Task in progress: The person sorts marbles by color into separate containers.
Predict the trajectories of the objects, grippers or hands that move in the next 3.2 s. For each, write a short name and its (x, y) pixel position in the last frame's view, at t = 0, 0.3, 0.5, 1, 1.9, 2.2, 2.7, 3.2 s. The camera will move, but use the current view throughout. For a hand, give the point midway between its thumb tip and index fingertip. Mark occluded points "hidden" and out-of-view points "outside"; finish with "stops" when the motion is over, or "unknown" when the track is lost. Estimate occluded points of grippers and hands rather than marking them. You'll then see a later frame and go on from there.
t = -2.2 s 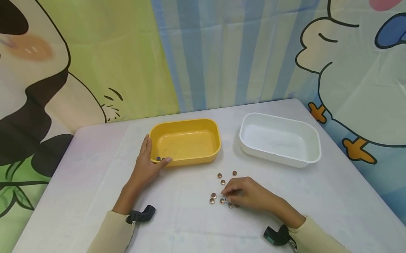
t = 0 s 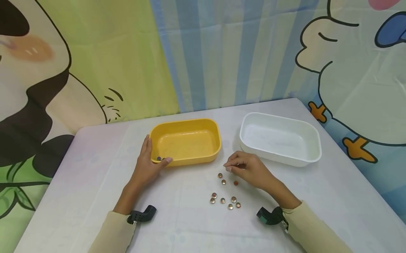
blue glass marble: (227, 168) (222, 156) (218, 149) (212, 135) (204, 125) (205, 123) (203, 121) (204, 118)
right hand: (225, 169) (220, 158) (216, 151) (210, 136) (202, 123) (204, 121) (202, 120) (202, 118)

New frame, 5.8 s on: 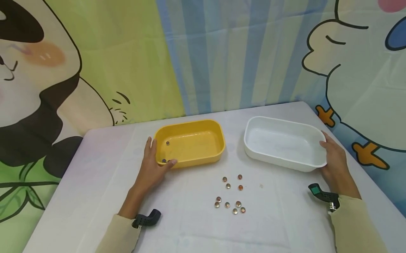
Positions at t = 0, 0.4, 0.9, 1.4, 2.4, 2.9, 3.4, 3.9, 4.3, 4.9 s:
amber glass marble: (225, 179) (225, 179) (225, 179) (225, 179) (224, 178) (226, 177) (233, 178) (236, 174) (245, 156) (248, 136)

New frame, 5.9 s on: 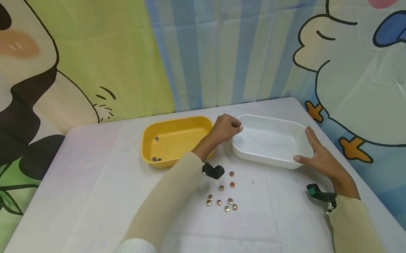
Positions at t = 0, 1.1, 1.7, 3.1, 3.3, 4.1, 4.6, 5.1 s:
amber glass marble: (241, 127) (235, 156) stops
amber glass marble: (208, 202) (208, 202) (208, 202) (208, 200) (208, 200) (206, 195) (212, 174) (224, 158)
left hand: (241, 126) (240, 136) (221, 166) (211, 201) (210, 202) (207, 199) (212, 177) (223, 160)

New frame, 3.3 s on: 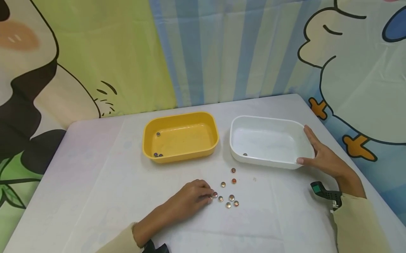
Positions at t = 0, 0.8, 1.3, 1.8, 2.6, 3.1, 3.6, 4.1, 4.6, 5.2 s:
amber glass marble: (210, 197) (209, 193) (214, 172) (227, 156) (235, 137) (238, 134) (239, 131) (240, 148) stops
left hand: (212, 199) (209, 196) (214, 174) (226, 157) (235, 138) (237, 134) (239, 130) (237, 129) (242, 138) (230, 154)

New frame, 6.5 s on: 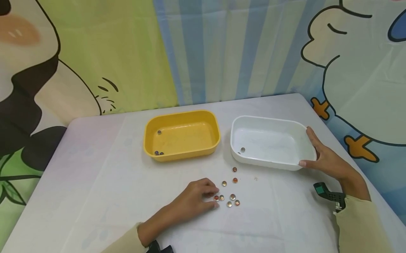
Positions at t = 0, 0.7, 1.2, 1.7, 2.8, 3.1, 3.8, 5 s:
reddish glass marble: (216, 198) (218, 199) (217, 187) (228, 161) (238, 128) (238, 125) (245, 135) (245, 135)
left hand: (217, 200) (219, 201) (218, 190) (228, 163) (238, 129) (238, 125) (237, 124) (227, 171)

